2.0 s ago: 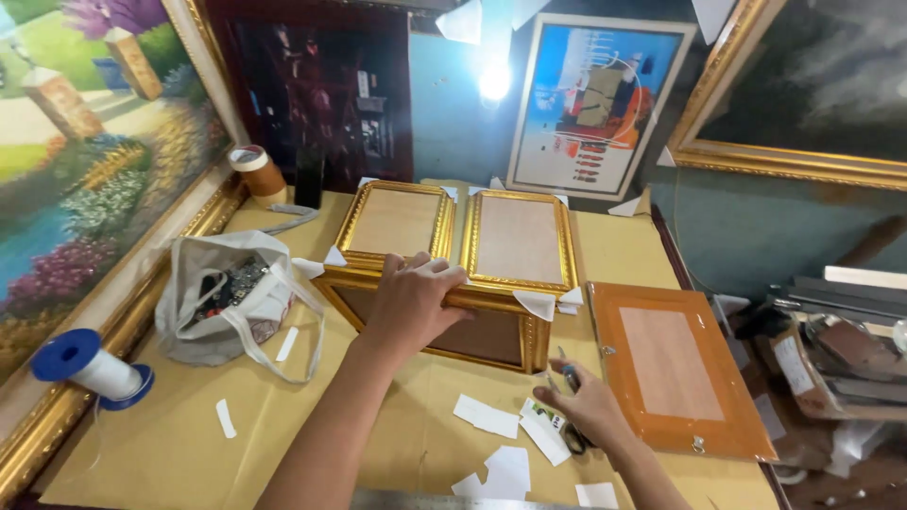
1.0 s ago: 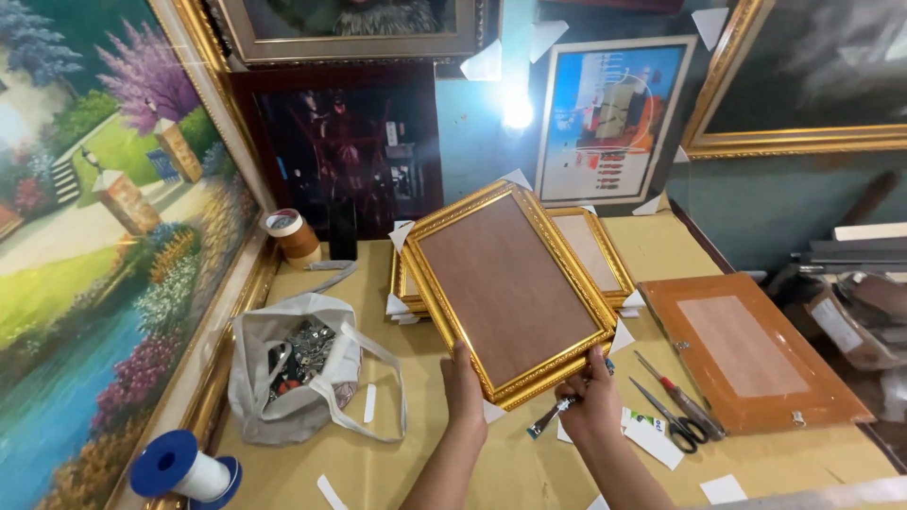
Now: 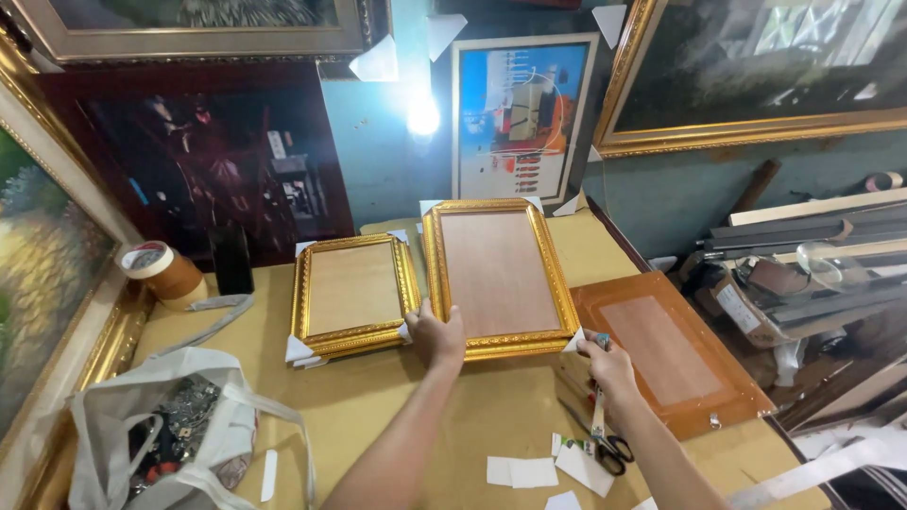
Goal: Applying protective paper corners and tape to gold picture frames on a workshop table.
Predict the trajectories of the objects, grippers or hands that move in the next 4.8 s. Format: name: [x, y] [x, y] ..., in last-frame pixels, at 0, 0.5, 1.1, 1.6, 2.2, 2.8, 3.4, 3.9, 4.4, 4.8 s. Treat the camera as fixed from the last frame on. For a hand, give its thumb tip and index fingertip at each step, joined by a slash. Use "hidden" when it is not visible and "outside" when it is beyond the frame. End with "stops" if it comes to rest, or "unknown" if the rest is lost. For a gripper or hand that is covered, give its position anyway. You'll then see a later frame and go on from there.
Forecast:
gold picture frame: [496, 278] [491, 260] stops
gold picture frame with brown taped back: [660, 351] [660, 351] [660, 351] [660, 351] [660, 351] [660, 351] [653, 349] [643, 353] [678, 292] [638, 257]
blue and metal stapler: [599, 382] [591, 327] [582, 334] [526, 439] [514, 453] [555, 438] [767, 357] [769, 360] [842, 351] [767, 343]
left hand: [453, 307]/[426, 298] [465, 285]/[441, 285] [465, 329]/[441, 307] [368, 499]/[344, 461] outside/[336, 473] [442, 476]/[400, 448] [660, 363]/[607, 347] [625, 354]/[631, 355] [675, 296]/[645, 288] [556, 281]/[564, 290]
right hand: [582, 342]/[574, 333] [567, 298]/[568, 295] [563, 328]/[561, 315] [538, 451]/[527, 419] [540, 481]/[522, 451] [554, 454]/[541, 428] [756, 358]/[751, 347] [759, 363]/[745, 352] [817, 314]/[807, 303] [766, 273]/[746, 288]

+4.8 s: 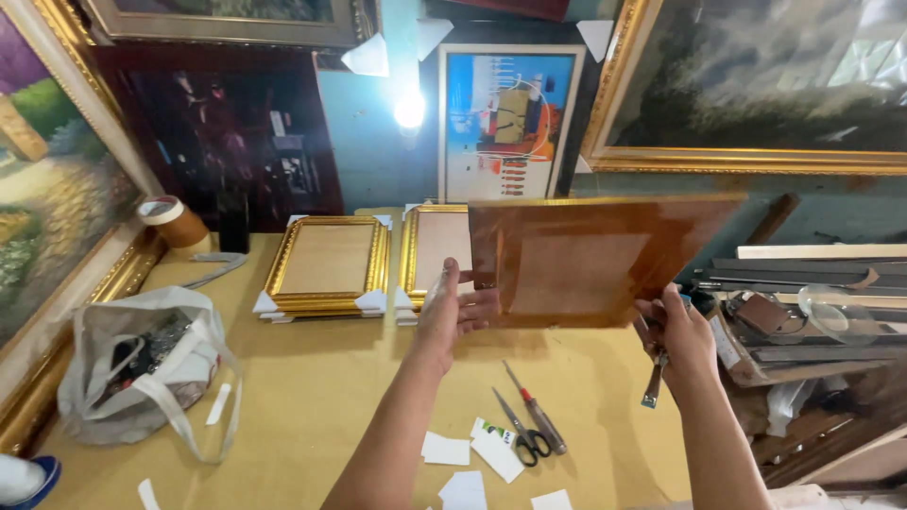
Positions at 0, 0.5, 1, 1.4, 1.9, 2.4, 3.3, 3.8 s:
gold picture frame with brown taped back: [584, 264] [425, 307] [315, 342] [334, 372] [328, 372] [333, 369] [330, 374] [337, 366]
blue and metal stapler: [663, 354] [505, 375] [450, 414] [460, 453] [473, 466] [494, 422] [480, 354] [472, 342]
white paper corner piece: hidden hidden [431, 504] [431, 504] [446, 497] [463, 414] [424, 344] [428, 315]
left hand: [448, 259]/[472, 274] [314, 289]/[324, 281] [308, 324]/[296, 305] [339, 361]/[327, 335] [353, 354]/[334, 334] [359, 351]/[341, 326] [427, 356]/[425, 321] [436, 331]/[416, 311]
right hand: [670, 284]/[656, 299] [487, 333]/[493, 320] [435, 431]/[440, 414] [437, 492]/[458, 461] [455, 497]/[465, 465] [463, 429]/[483, 418] [443, 345]/[463, 331] [444, 327]/[456, 323]

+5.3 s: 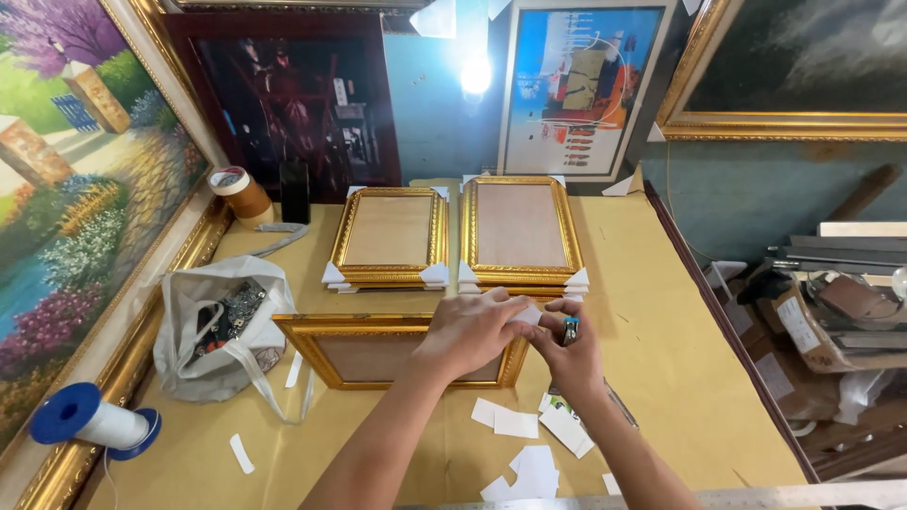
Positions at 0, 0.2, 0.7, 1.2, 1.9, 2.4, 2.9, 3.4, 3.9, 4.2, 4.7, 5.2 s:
gold picture frame with brown taped back: [408, 351] [403, 360] [402, 401] [402, 420] [402, 421] [403, 376] [411, 365] [413, 356] [391, 389] [387, 408] [385, 413] [384, 392]
blue and metal stapler: [570, 331] [572, 359] [572, 367] [547, 427] [543, 430] [576, 372] [552, 373] [553, 340] [540, 386] [518, 416] [512, 428] [528, 398]
white paper corner piece: [527, 315] [529, 329] [543, 402] [540, 449] [536, 448] [528, 377] [521, 358] [527, 347] [525, 410] [527, 440] [521, 447] [508, 414]
left hand: [524, 323]/[528, 309] [528, 338]/[529, 325] [541, 408]/[529, 402] [536, 454]/[528, 446] [535, 450]/[527, 438] [528, 378]/[517, 370] [527, 353]/[520, 341] [529, 334]/[525, 332] [519, 410]/[513, 400] [513, 446]/[506, 431] [513, 457]/[491, 442] [507, 422]/[491, 402]
right hand: [525, 329]/[549, 310] [532, 346]/[547, 311] [564, 360]/[564, 379] [541, 453]/[527, 411] [535, 443]/[535, 427] [545, 379]/[552, 361] [537, 362]/[530, 349] [533, 349]/[534, 332] [545, 398]/[531, 396] [516, 451]/[502, 407] [513, 451]/[500, 423] [507, 414]/[511, 397]

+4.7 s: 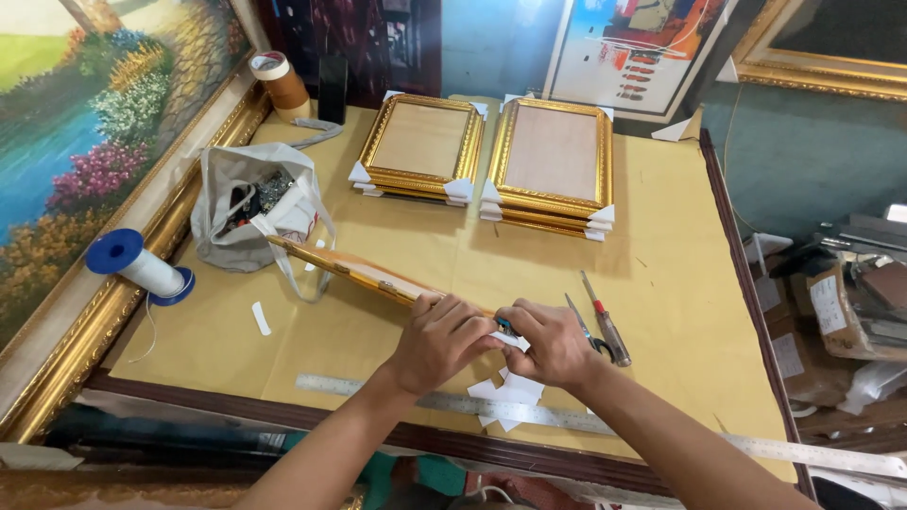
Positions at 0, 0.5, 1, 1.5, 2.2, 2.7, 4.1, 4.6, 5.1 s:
gold picture frame with brown taped back: [390, 286] [392, 269] [389, 248] [386, 173] [422, 225] [423, 223] [423, 222] [423, 220] [425, 230]
blue and metal stapler: [507, 326] [528, 302] [534, 273] [579, 259] [560, 329] [595, 311] [573, 206] [559, 208] [576, 253]
white paper corner piece: [512, 341] [505, 311] [498, 264] [509, 237] [491, 280] [498, 280] [507, 286] stops
white paper corner piece: hidden hidden hidden [541, 327] [547, 332] [568, 295] [532, 161] [528, 155] [533, 190]
left hand: [502, 344]/[485, 331] [502, 315]/[490, 296] [234, 242]/[224, 242] [402, 100]/[361, 126] [505, 194]/[452, 187] [501, 185]/[452, 187] [527, 166]/[509, 162] [529, 158]/[506, 161] [533, 183]/[530, 174]
right hand: [504, 344]/[496, 321] [504, 312]/[512, 300] [509, 266]/[507, 254] [557, 257]/[558, 246] [542, 351]/[558, 333] [562, 290]/[567, 279] [542, 183]/[556, 184] [535, 185]/[546, 174] [553, 209]/[560, 198]

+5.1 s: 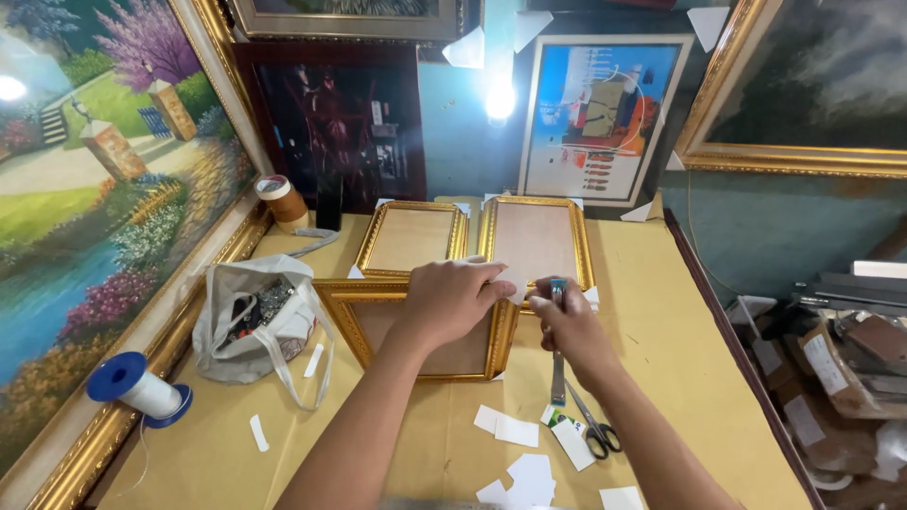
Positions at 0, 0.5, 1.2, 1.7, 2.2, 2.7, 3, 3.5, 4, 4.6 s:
gold picture frame with brown taped back: [418, 330] [413, 363] [416, 429] [419, 427] [418, 425] [416, 423] [418, 422] [416, 420] [402, 367] [419, 357]
blue and metal stapler: [558, 337] [562, 326] [530, 430] [531, 434] [545, 416] [532, 429] [530, 429] [529, 434] [544, 375] [516, 357]
white paper corner piece: [500, 375] hidden hidden hidden [509, 395] [503, 389] [504, 387] [501, 389] hidden hidden
white paper corner piece: [510, 288] [527, 354] [543, 464] [542, 461] [541, 457] [538, 458] [540, 457] [541, 458] [509, 374] [494, 351]
left hand: [510, 282]/[507, 272] [517, 355]/[517, 338] [526, 472]/[516, 440] [526, 468]/[516, 438] [525, 471]/[516, 440] [519, 465]/[513, 438] [521, 461]/[514, 436] [521, 459]/[514, 438] [503, 371]/[490, 377] [502, 356]/[494, 325]
right hand: [532, 299]/[538, 288] [559, 325]/[553, 341] [530, 460]/[520, 415] [530, 452]/[521, 425] [542, 418]/[540, 432] [535, 458]/[520, 413] [534, 453]/[521, 415] [524, 455]/[523, 424] [518, 377]/[522, 366] [501, 356]/[496, 334]

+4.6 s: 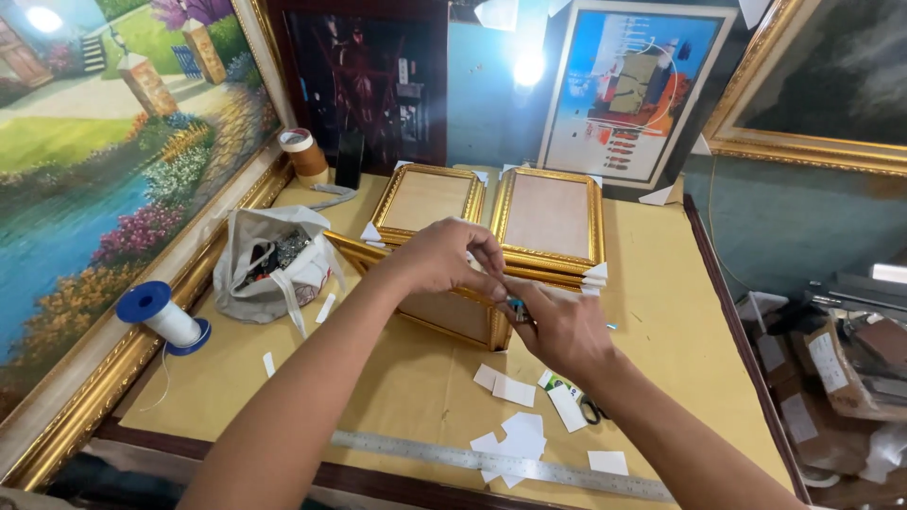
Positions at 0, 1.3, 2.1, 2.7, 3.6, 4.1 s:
gold picture frame with brown taped back: [429, 297] [375, 318] [375, 309] [380, 308] [433, 280] [438, 269]
blue and metal stapler: [522, 309] [470, 345] [504, 311] [481, 336] [548, 288] [516, 329]
white paper corner piece: [502, 295] [466, 360] [467, 348] [474, 351] [508, 270] [534, 249]
left hand: [508, 302]/[503, 275] [451, 357]/[451, 346] [454, 349]/[456, 338] [459, 348]/[459, 339] [419, 246]/[392, 213] [383, 247]/[387, 247]
right hand: [507, 306]/[504, 286] [464, 364]/[455, 329] [502, 312]/[493, 327] [473, 353]/[466, 331] [514, 280]/[527, 272] [509, 293]/[512, 298]

